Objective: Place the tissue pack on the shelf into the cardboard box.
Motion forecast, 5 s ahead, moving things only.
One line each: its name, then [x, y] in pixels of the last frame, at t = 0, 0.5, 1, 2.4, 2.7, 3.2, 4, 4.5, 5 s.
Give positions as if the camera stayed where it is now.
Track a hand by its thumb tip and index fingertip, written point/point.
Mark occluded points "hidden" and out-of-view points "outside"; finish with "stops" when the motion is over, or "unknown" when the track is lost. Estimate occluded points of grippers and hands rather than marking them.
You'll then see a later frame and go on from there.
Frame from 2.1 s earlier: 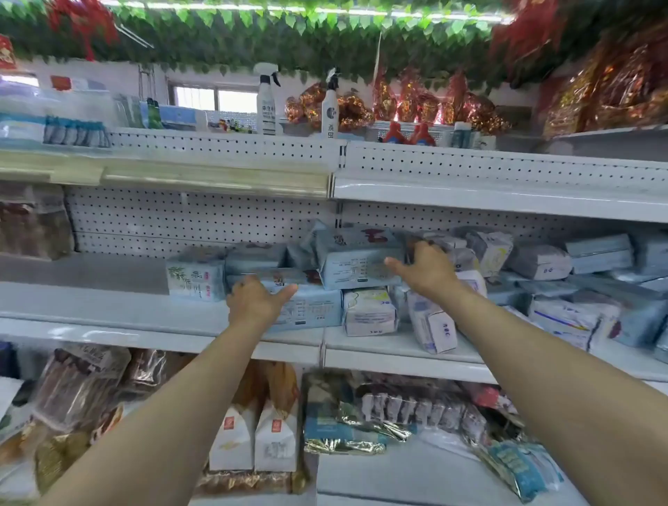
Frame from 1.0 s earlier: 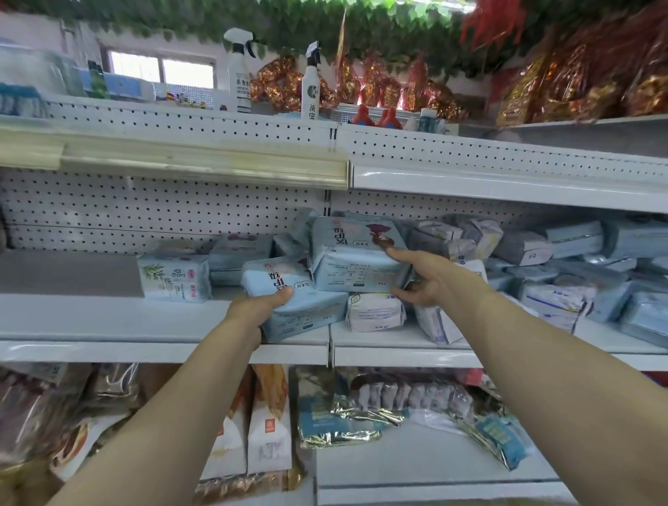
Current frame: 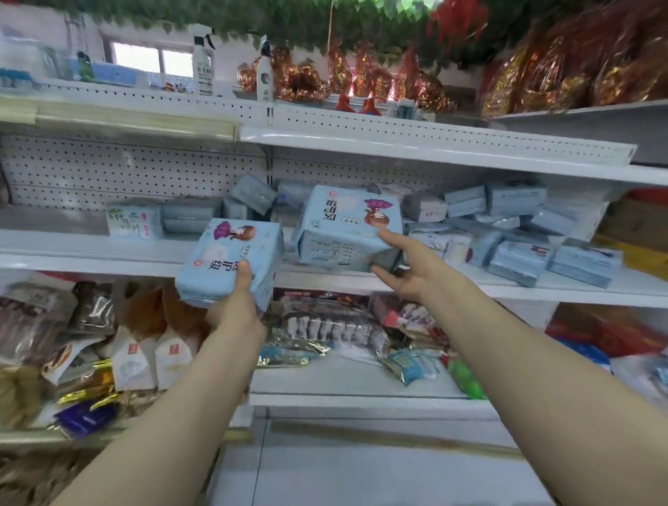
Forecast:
light blue tissue pack with cartoon girl: [232, 263] [446, 313] [619, 399] outside [660, 439] [609, 494] outside outside outside
light blue tissue pack with cartoon girl: [350, 226] [600, 320] outside outside outside [655, 501] outside outside outside
left hand: [247, 256]/[242, 277] [465, 318]/[445, 332] [639, 405]/[613, 422] outside outside [626, 500]/outside outside outside [628, 431]/[610, 430]
right hand: [374, 230]/[381, 242] [649, 331]/[635, 346] outside outside outside outside outside outside [637, 438]/[642, 441]

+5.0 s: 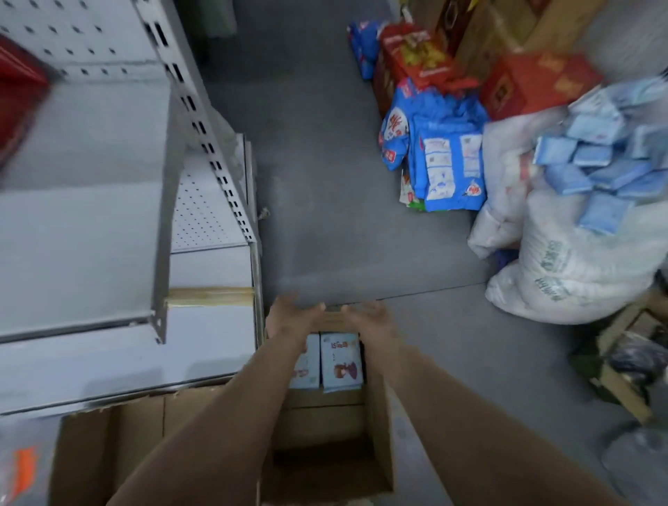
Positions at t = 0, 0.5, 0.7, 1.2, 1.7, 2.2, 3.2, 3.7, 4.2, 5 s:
left hand: [323, 302]/[303, 297] [258, 175]/[198, 57] unknown
right hand: [341, 310]/[349, 313] [391, 181]/[429, 51] unknown

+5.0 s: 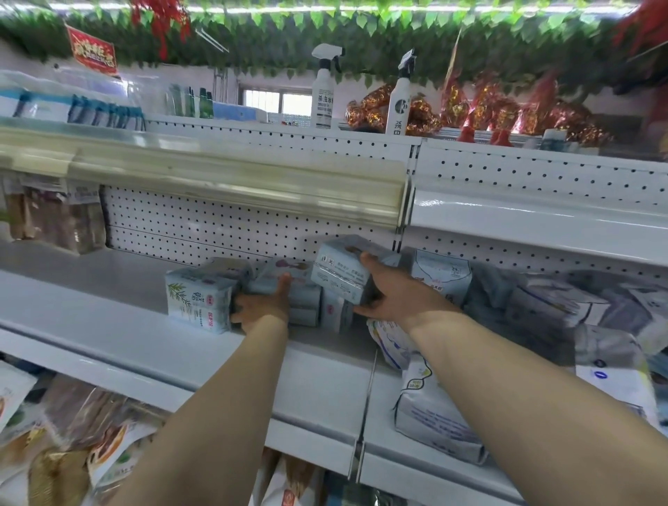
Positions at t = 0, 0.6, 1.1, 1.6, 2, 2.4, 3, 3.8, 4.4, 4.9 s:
light blue tissue pack with cartoon girl: [286, 293] [300, 301] [294, 321] [271, 366] [318, 502] hidden hidden hidden hidden outside
light blue tissue pack with cartoon girl: [352, 269] [355, 261] [357, 265] [369, 305] [567, 436] hidden hidden hidden hidden hidden
left hand: [286, 272]/[231, 298] [302, 286]/[259, 315] [295, 297]/[254, 331] [272, 342]/[234, 359] [290, 455]/[269, 452] outside unknown
right hand: [348, 258]/[354, 274] [360, 258]/[365, 267] [367, 267]/[376, 275] [383, 309]/[389, 314] [572, 430]/[560, 426] outside unknown

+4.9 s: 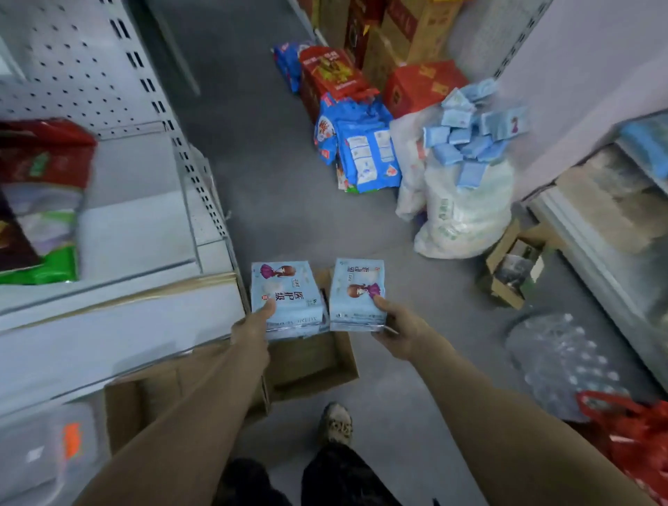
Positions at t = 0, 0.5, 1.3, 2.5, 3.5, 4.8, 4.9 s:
light blue tissue pack with cartoon girl: [287, 297] [287, 344] [290, 351] [272, 367] hidden hidden hidden
light blue tissue pack with cartoon girl: [357, 294] [339, 324] [326, 336] [302, 357] hidden hidden hidden
left hand: [276, 299]/[270, 311] [286, 347]/[273, 364] [283, 356]/[275, 366] [278, 249]/[258, 235] unknown
right hand: [367, 302]/[365, 305] [347, 332]/[350, 337] [334, 346]/[336, 346] [298, 256]/[314, 235] unknown

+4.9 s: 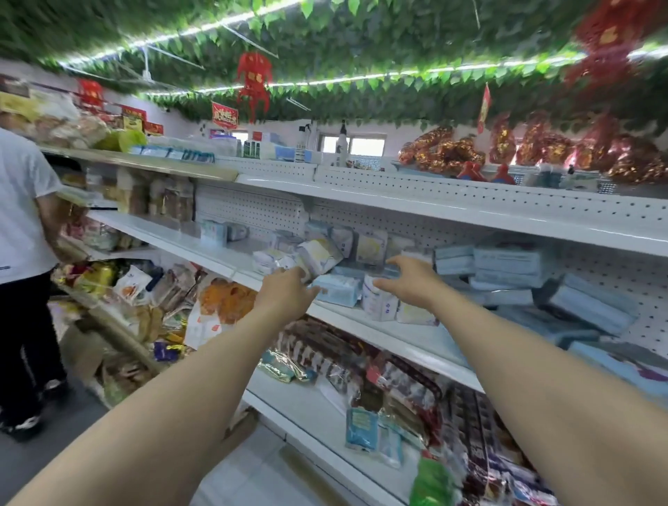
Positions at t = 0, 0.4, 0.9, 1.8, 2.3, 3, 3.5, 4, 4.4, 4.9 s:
light blue tissue pack with cartoon girl: [317, 231] [317, 231] [317, 231] [317, 231] [314, 232] [294, 218] [286, 222] [286, 227] stops
light blue tissue pack with cartoon girl: hidden [353, 269] [353, 269] [353, 269] [353, 269] [353, 269] [353, 269] [351, 269] [337, 268] [334, 268]
left hand: [318, 285]/[302, 273] [275, 239]/[263, 232] [288, 231]/[283, 230] [321, 234]/[319, 224] [319, 238]/[319, 221] [301, 212]/[291, 207] [279, 202]/[285, 219] [278, 213]/[284, 231] stops
right hand: [373, 278]/[388, 258] [315, 232]/[330, 223] [318, 227]/[329, 227] [361, 253]/[368, 258] [365, 252]/[380, 266] [363, 250]/[373, 260] [354, 244]/[371, 260] [348, 238]/[371, 251] [338, 236]/[368, 254] [342, 239]/[363, 253]

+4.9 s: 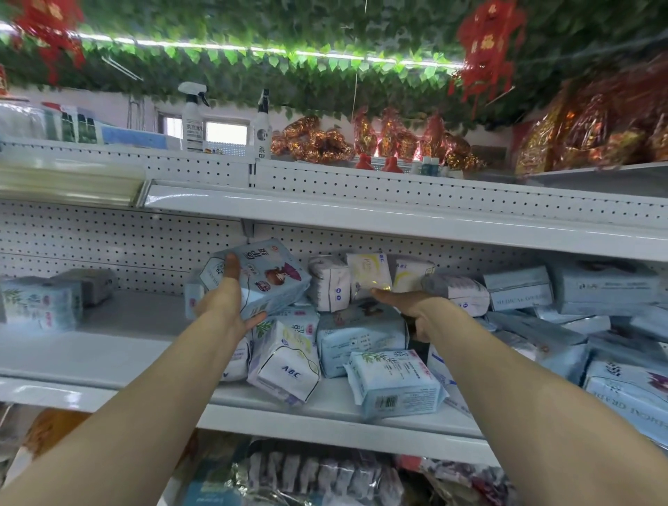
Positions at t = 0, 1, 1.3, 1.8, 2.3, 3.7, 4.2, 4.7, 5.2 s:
light blue tissue pack with cartoon girl: [256, 278] [255, 277] [254, 277] [247, 273] [293, 279] outside outside outside outside
light blue tissue pack with cartoon girl: [361, 335] [359, 336] [364, 323] [362, 310] [418, 319] hidden outside outside outside
left hand: [235, 246]/[236, 282] [233, 247]/[244, 278] [231, 247]/[245, 278] [222, 240]/[239, 272] [254, 243]/[290, 280] outside outside outside outside
right hand: [374, 287]/[394, 299] [361, 299]/[379, 320] [363, 289]/[378, 305] [375, 292]/[391, 295] [446, 305]/[451, 318] unknown

